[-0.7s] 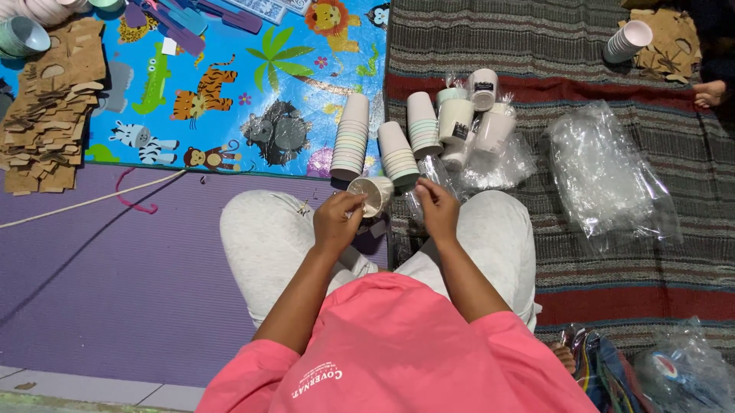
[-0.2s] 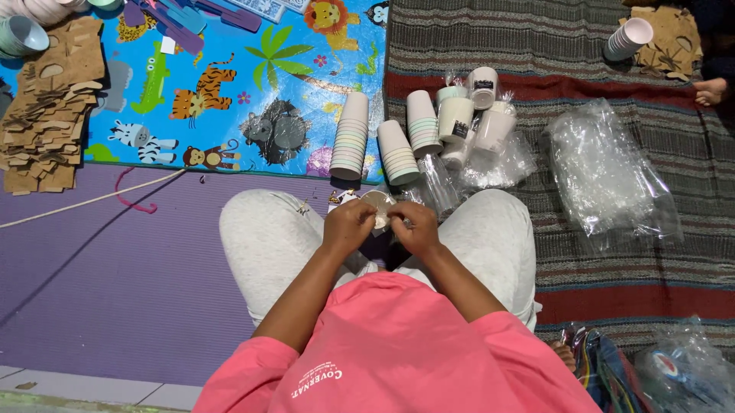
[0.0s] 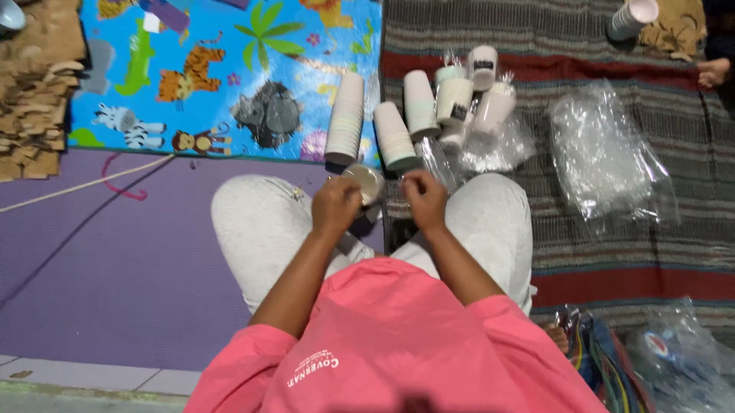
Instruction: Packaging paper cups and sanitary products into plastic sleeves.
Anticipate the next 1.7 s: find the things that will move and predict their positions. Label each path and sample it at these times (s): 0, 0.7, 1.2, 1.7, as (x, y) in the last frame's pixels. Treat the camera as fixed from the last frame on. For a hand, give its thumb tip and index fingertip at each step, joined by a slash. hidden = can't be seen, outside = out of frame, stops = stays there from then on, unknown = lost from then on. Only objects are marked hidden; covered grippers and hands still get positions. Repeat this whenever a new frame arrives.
cream paper cup with black label in clear sleeve: (363, 184) (317, 146) (308, 144) (316, 153)
left hand: (357, 192)/(356, 188) (305, 161)/(302, 158) (299, 161)/(294, 158) (305, 166)/(301, 164)
right hand: (408, 182)/(406, 180) (379, 195)/(378, 189) (320, 191)/(314, 186) (317, 196)/(314, 190)

